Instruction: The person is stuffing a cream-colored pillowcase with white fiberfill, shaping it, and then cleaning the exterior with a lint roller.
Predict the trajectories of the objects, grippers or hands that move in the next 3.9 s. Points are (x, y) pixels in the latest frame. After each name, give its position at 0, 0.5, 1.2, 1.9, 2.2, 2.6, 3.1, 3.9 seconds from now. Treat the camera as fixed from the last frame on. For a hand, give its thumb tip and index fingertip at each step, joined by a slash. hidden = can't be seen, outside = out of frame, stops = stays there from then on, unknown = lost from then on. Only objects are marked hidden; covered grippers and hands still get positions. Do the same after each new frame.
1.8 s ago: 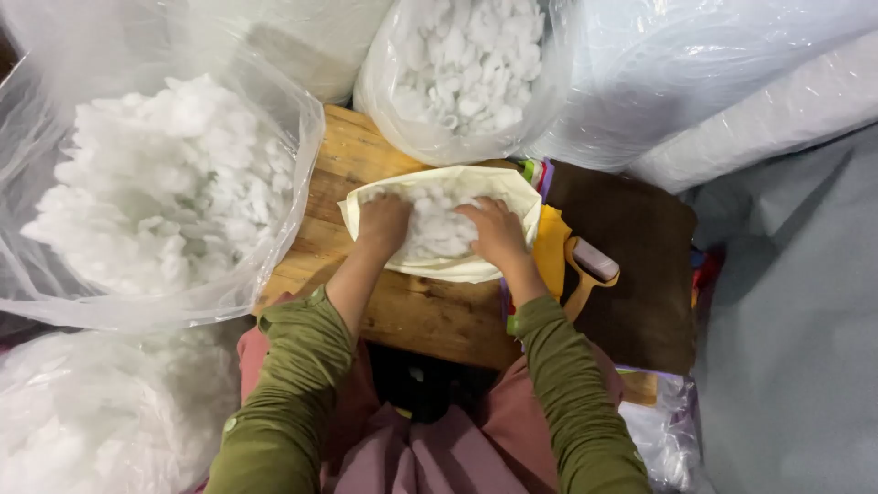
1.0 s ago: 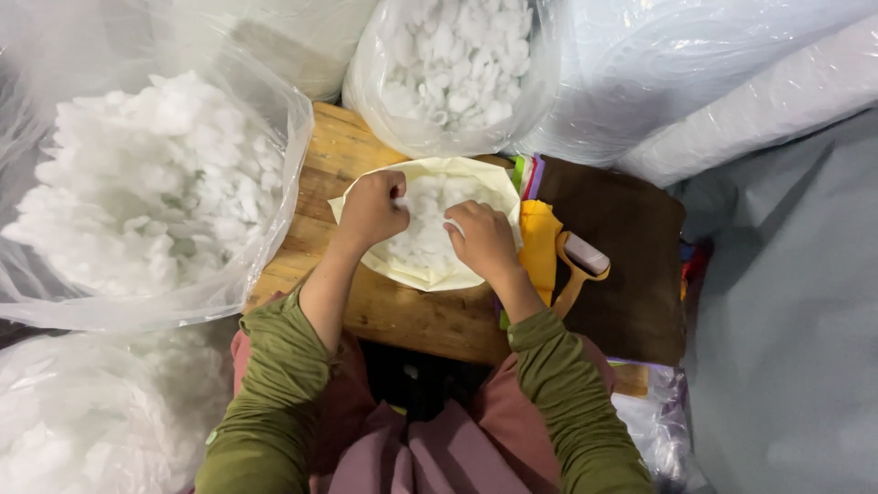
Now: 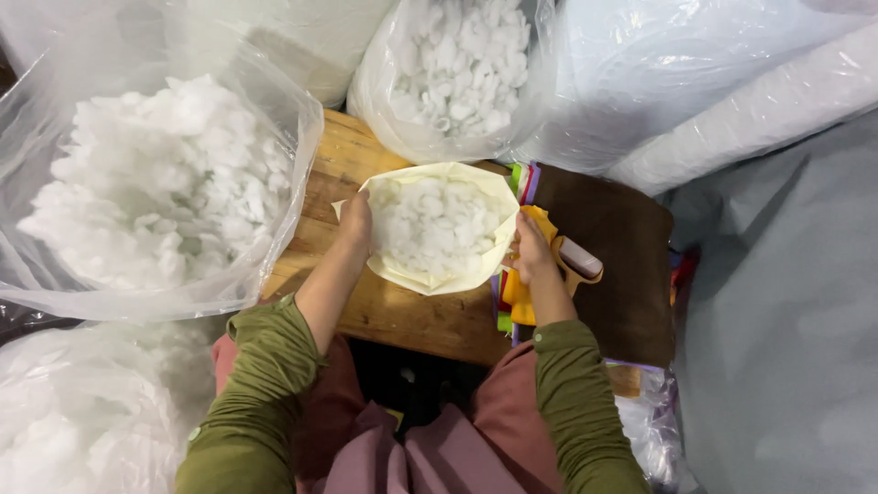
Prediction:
cream pillowcase with fiberfill: (436, 228) (430, 231) (430, 228) (441, 321) (424, 275) (453, 283) stops
left hand: (377, 182)/(368, 192) (385, 202)/(385, 205) (390, 210)/(360, 214) (402, 271)/(393, 269) (397, 239)/(390, 236) (391, 212)/(389, 231) (416, 245)/(406, 234) (401, 233)/(406, 222)
right hand: (519, 210)/(519, 211) (493, 223)/(500, 233) (470, 240)/(500, 228) (515, 275)/(481, 280) (482, 258)/(461, 263) (511, 273)/(502, 281) (507, 267)/(496, 270) (507, 271)/(515, 258)

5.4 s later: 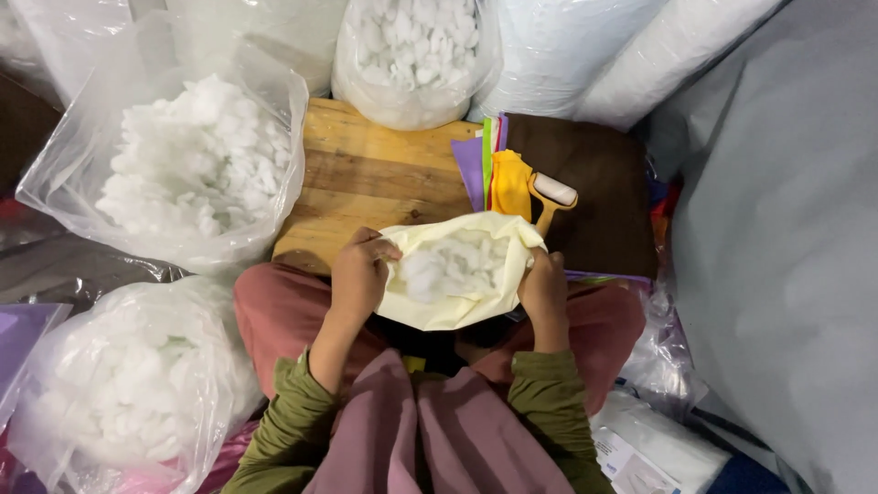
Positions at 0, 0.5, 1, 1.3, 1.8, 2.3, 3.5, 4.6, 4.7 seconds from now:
cream pillowcase with fiberfill: (456, 272) (467, 286) (451, 267) (430, 264) (402, 184) (401, 202) (406, 205) stops
left hand: (379, 261)/(398, 260) (394, 280)/(410, 250) (311, 256)/(325, 246) (326, 236)/(336, 236) (333, 237)/(327, 243) (418, 249)/(397, 200) (402, 237)/(385, 196) stops
right hand: (529, 268)/(530, 252) (559, 275)/(567, 267) (599, 290)/(571, 273) (547, 239)/(523, 229) (521, 244)/(513, 243) (467, 285)/(461, 282) (390, 167)/(398, 143) (379, 177)/(391, 152) (371, 165)/(383, 141)

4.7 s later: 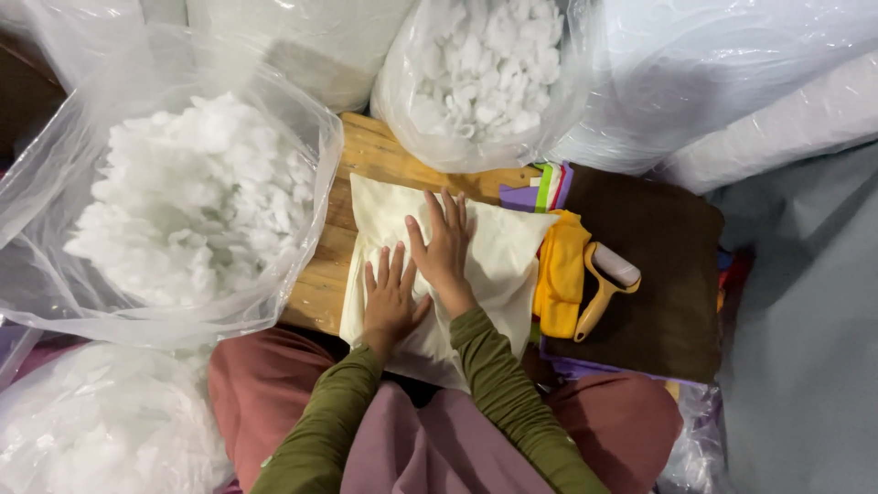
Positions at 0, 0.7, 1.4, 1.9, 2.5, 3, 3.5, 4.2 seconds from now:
cream pillowcase with fiberfill: (442, 277) (443, 277) (444, 274) (443, 277) (441, 281) (439, 282) (462, 284) (478, 269)
left hand: (430, 298)/(415, 255) (429, 294)/(405, 249) (430, 292)/(404, 247) (428, 292)/(402, 245) (428, 291)/(402, 247) (424, 289)/(398, 248) (436, 258)/(405, 262) (470, 310)/(484, 264)
right hand: (407, 221)/(424, 193) (441, 241)/(453, 216) (430, 237)/(441, 211) (422, 236)/(429, 207) (481, 246)/(500, 225) (458, 253)/(472, 228) (411, 339)/(450, 293) (498, 300)/(489, 304)

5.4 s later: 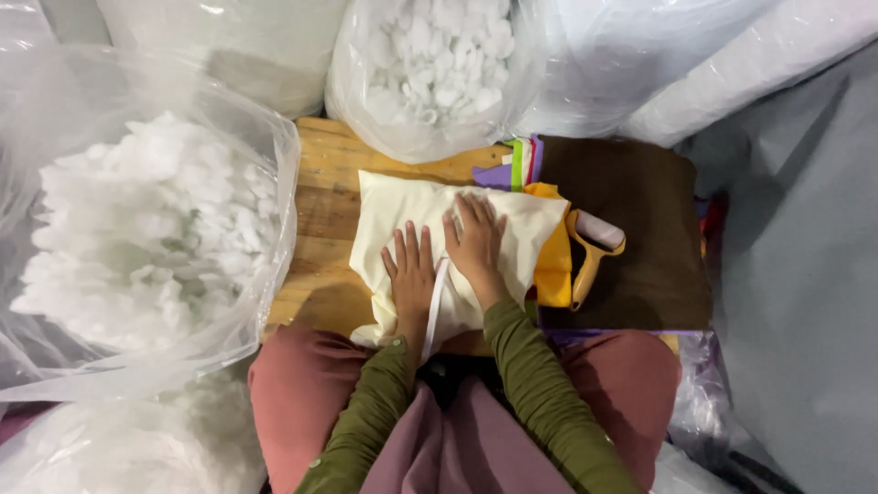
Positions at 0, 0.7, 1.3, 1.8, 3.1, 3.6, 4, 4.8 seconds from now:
cream pillowcase with fiberfill: (453, 255) (445, 256) (441, 258) (454, 265) (461, 241) (478, 238) (487, 242) (484, 221)
left hand: (447, 259)/(425, 228) (435, 260)/(391, 231) (452, 266)/(415, 229) (439, 326)/(420, 243) (406, 219)/(412, 199) (438, 202)/(440, 204) (417, 204)/(424, 199) (383, 181)/(367, 141)
right hand: (443, 216)/(456, 194) (479, 235)/(494, 208) (450, 250)/(459, 218) (454, 358)/(447, 332) (546, 219)/(523, 213) (552, 205)/(537, 206) (572, 209)/(569, 194) (566, 198)/(544, 206)

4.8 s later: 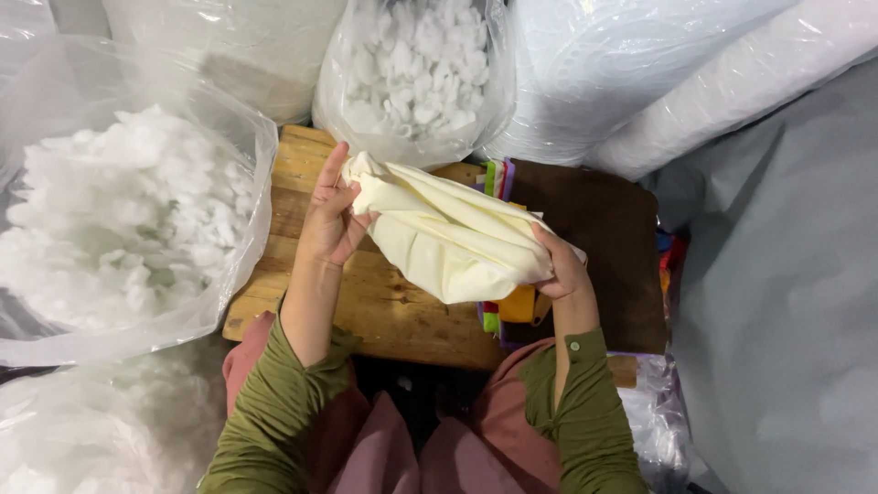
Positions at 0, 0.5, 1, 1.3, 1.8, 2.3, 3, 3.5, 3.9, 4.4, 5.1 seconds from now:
cream pillowcase with fiberfill: (450, 233) (450, 240) (440, 237) (443, 239) (446, 238) (438, 238) (429, 240) (423, 251) (417, 240) (435, 229) (434, 233)
left hand: (358, 189)/(346, 151) (405, 235)/(398, 185) (359, 188)/(364, 170) (355, 181)/(372, 181) (349, 192)/(358, 182) (362, 195)/(352, 169) (335, 188)/(340, 176) (380, 197)/(350, 195) (360, 197)/(366, 195) (319, 186)/(306, 157) (360, 213)/(352, 185)
right hand: (526, 217)/(507, 224) (547, 217)/(533, 222) (499, 242)/(507, 229) (525, 222)/(512, 225) (531, 212)/(512, 219) (535, 216)/(525, 216) (525, 219)/(507, 224) (476, 247)/(512, 217) (457, 287)/(484, 236) (533, 227)/(531, 190) (442, 291)/(436, 257)

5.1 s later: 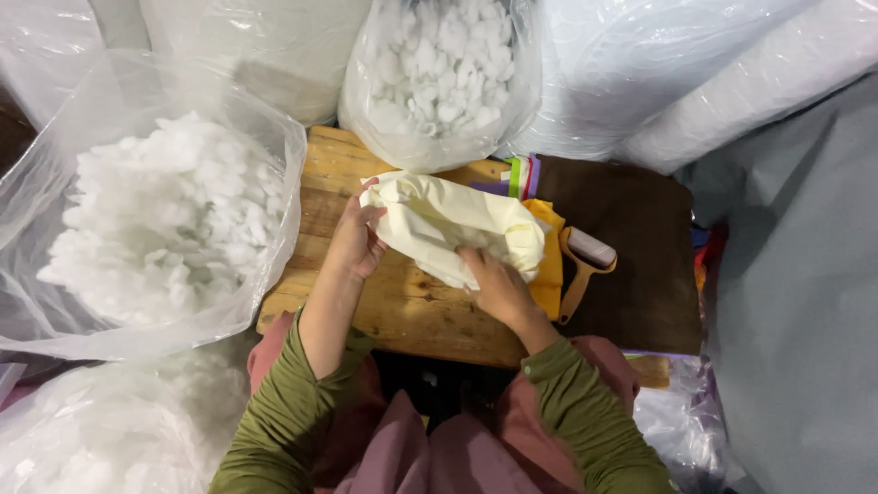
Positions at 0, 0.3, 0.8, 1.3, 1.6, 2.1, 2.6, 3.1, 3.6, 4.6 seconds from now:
cream pillowcase with fiberfill: (456, 229) (480, 234) (482, 249) (473, 242) (458, 238) (458, 260) (465, 260) (468, 268) (424, 250) (424, 242)
left hand: (382, 210)/(374, 183) (389, 240)/(412, 225) (472, 258)/(452, 224) (415, 236)/(415, 197) (396, 236)/(396, 192) (459, 298)/(477, 281) (457, 282)/(467, 279) (436, 267)/(439, 240) (394, 232)/(377, 181) (347, 235)/(367, 213)
right hand: (464, 287)/(457, 253) (529, 232)/(537, 252) (531, 262)/(517, 241) (544, 238)/(550, 225) (527, 251)/(518, 204) (483, 261)/(474, 232) (494, 252)/(498, 233) (453, 290)/(448, 243) (422, 278)/(415, 238) (435, 256)/(432, 231)

